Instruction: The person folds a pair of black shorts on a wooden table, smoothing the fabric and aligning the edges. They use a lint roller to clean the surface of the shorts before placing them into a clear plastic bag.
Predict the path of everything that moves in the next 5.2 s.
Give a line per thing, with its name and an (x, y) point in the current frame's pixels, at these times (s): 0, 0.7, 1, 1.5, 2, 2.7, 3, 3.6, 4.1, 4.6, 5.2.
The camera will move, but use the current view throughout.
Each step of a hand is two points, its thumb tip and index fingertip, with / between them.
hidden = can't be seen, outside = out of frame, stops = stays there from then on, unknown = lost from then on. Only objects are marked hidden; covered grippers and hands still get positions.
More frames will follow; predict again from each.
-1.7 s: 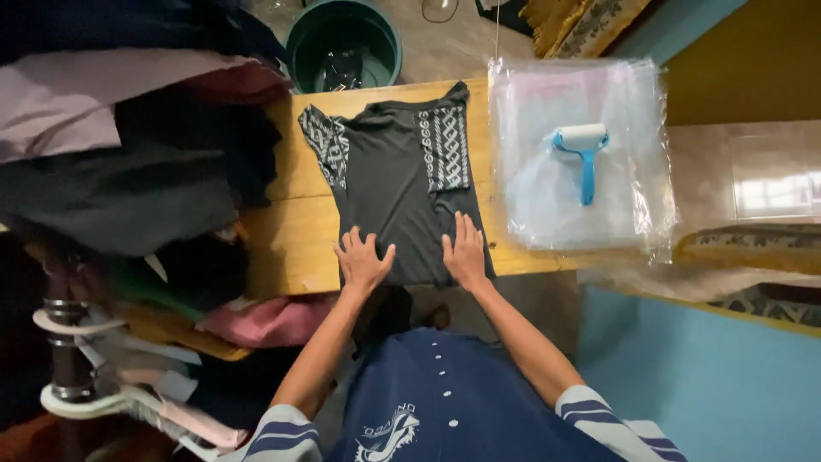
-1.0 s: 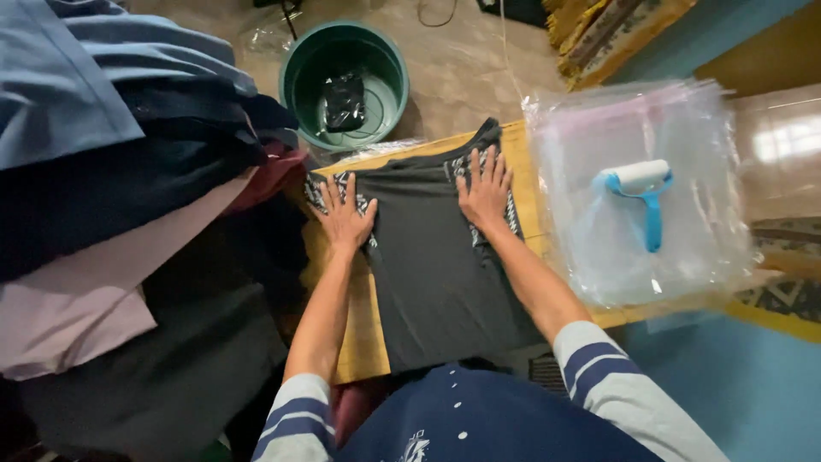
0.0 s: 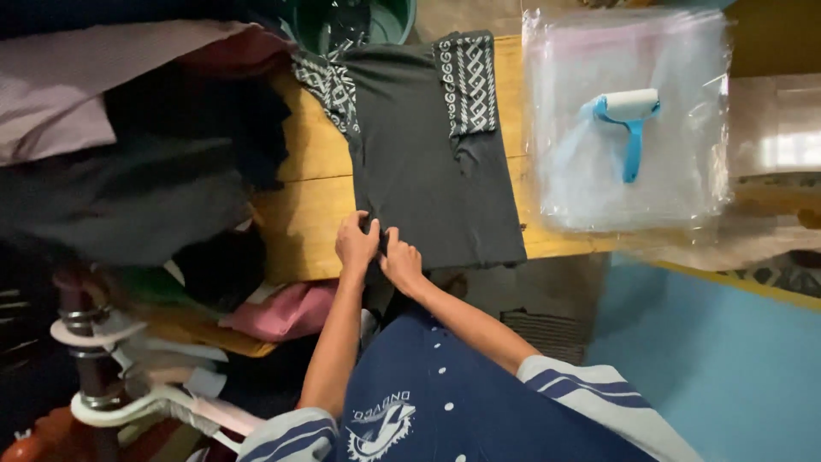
black garment with white patterned sleeves: (421, 154) (423, 151) (423, 155) (441, 146) (458, 147) (460, 157) (465, 157) (457, 156) (453, 180) (453, 177) (452, 171)
left hand: (378, 221)/(368, 215) (358, 159)/(343, 161) (355, 116)/(335, 117) (362, 67)/(358, 68) (421, 58)/(412, 59) (445, 97)/(438, 85) (436, 188)/(431, 171) (423, 248)/(414, 252) (415, 270)/(397, 274) (402, 220)/(397, 220) (386, 210)/(383, 219)
right hand: (379, 257)/(387, 236) (365, 254)/(374, 255) (371, 253)/(377, 253) (409, 246)/(419, 235) (445, 261)/(451, 256) (471, 280)/(472, 284) (469, 278)/(478, 272) (492, 242)/(508, 234) (490, 253)/(497, 256) (409, 147)/(412, 116) (455, 140)/(476, 127)

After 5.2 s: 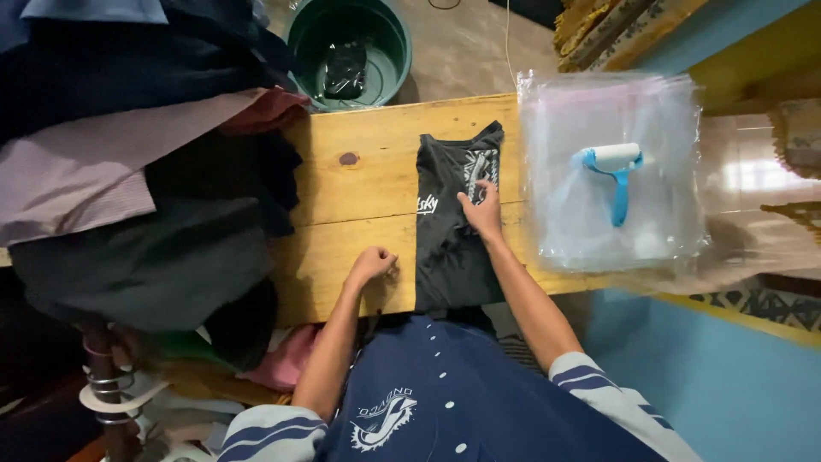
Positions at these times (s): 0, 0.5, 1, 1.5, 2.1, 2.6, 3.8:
left hand: (396, 258)/(392, 266) (430, 160)/(411, 157) (387, 147)/(376, 139) (396, 138)/(391, 141) (400, 146)/(403, 138) (402, 137)/(398, 133) (415, 162)/(408, 144)
right hand: (460, 193)/(478, 180) (461, 181)/(472, 180) (466, 183)/(477, 170) (471, 181)/(477, 175) (459, 158)/(468, 141) (472, 151)/(480, 157) (468, 181)/(484, 161)

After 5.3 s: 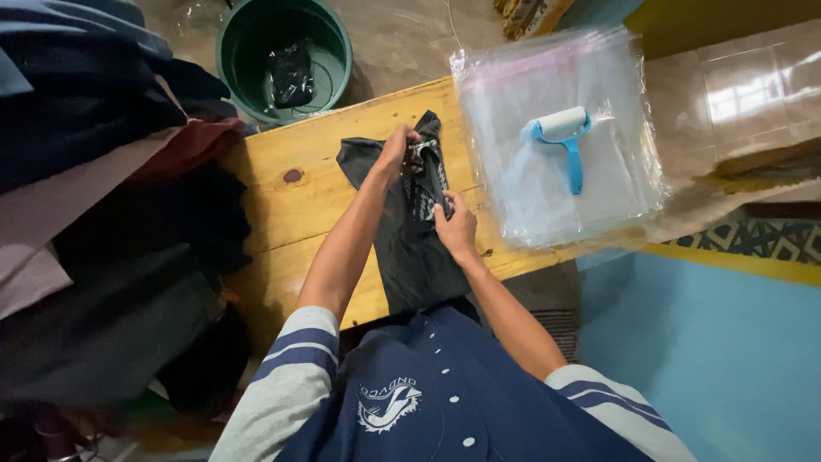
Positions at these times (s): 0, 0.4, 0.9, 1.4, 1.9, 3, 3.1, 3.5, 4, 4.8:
black garment with white patterned sleeves: (413, 216) (414, 222) (412, 223) (413, 223) (415, 224) (398, 201) (395, 198) (405, 205) (408, 211) (400, 208)
left hand: (418, 134)/(423, 142) (418, 151)/(420, 133) (369, 164)/(370, 149) (371, 167)/(369, 160) (403, 151)/(398, 148) (367, 135)/(358, 104) (374, 175)/(360, 143) (425, 287)/(413, 261) (414, 307)/(402, 284) (373, 225)/(363, 227)
right hand: (438, 205)/(444, 190) (436, 208)/(445, 190) (407, 227)/(409, 219) (397, 245)/(402, 234) (412, 223)/(423, 222) (401, 165)/(401, 149) (419, 184)/(416, 167) (440, 278)/(444, 252) (424, 284)/(426, 272) (400, 218)/(407, 216)

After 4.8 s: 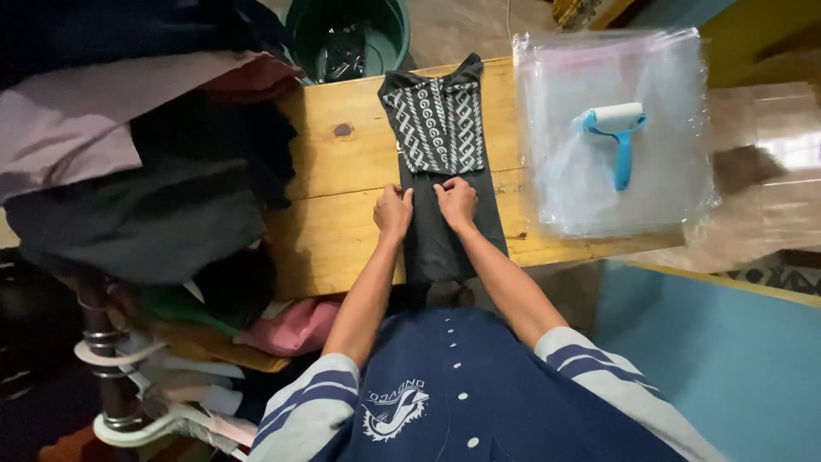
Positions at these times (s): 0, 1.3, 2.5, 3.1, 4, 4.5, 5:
left hand: (409, 190)/(399, 191) (419, 154)/(405, 125) (438, 252)/(423, 224) (419, 279)/(401, 278) (408, 289)/(405, 288) (426, 287)/(408, 285) (415, 295)/(412, 300)
right hand: (438, 186)/(444, 186) (435, 151)/(451, 125) (465, 253)/(464, 237) (454, 269)/(458, 266) (458, 282)/(464, 278) (455, 287)/(463, 272) (466, 287)/(472, 290)

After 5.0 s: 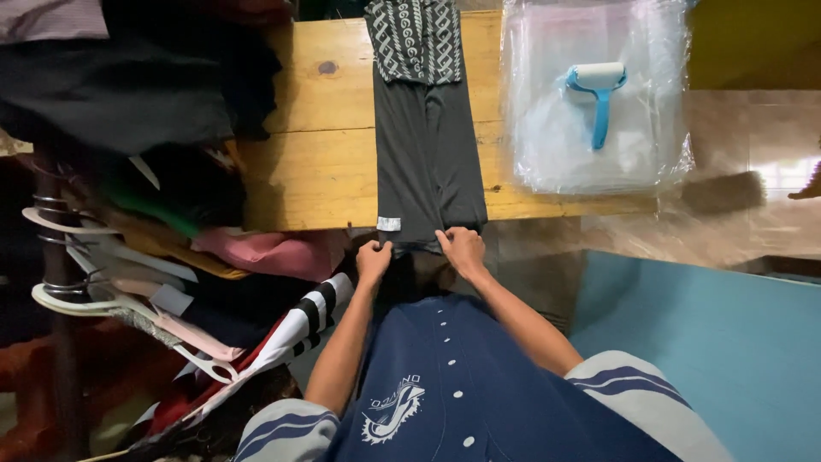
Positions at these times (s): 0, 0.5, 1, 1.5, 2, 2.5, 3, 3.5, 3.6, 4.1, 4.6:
left hand: (389, 244)/(386, 249) (383, 211)/(372, 216) (390, 230)/(382, 228) (384, 181)/(374, 188) (383, 164)/(375, 174) (418, 39)/(416, 36) (459, 1)/(452, 6) (473, 4)/(460, 2) (470, 10)/(460, 13) (473, 6)/(461, 12) outside
right hand: (438, 233)/(445, 239) (471, 204)/(484, 195) (469, 234)/(476, 234) (458, 178)/(465, 176) (463, 162)/(472, 163) (463, 115)/(469, 119) (467, 104)/(469, 111) (472, 102)/(477, 108) (472, 101)/(476, 109) (476, 101)/(474, 113) (472, 101)/(478, 106)

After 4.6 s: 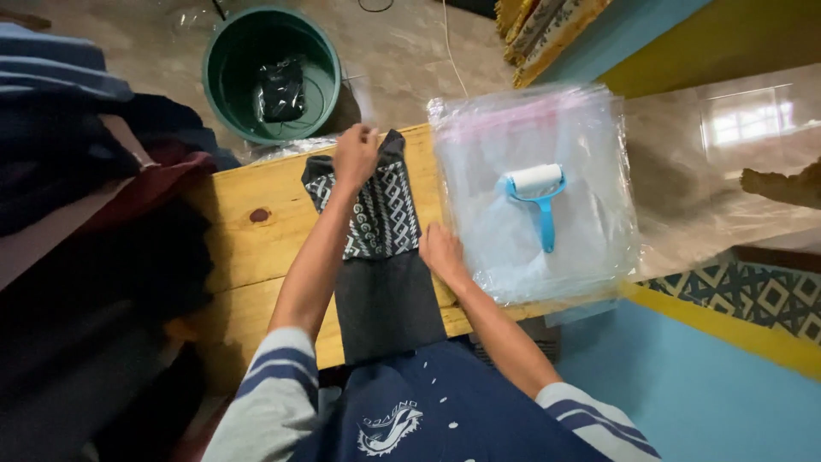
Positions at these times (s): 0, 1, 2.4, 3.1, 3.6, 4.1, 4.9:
blue and white lint roller: (540, 195) (540, 195) (540, 195) (540, 195) (540, 195) (543, 196) (305, 231)
left hand: (379, 128)/(373, 134) (345, 262)/(333, 248) (333, 261)/(324, 254) (382, 196)/(370, 164) (355, 187)/(333, 159) (355, 269)/(344, 248) (311, 242)/(326, 238)
right hand: (422, 235)/(429, 235) (318, 188)/(311, 179) (351, 227)/(351, 199) (359, 255)/(370, 225) (368, 248)/(377, 219) (537, 223)/(555, 218) (347, 263)/(351, 236)

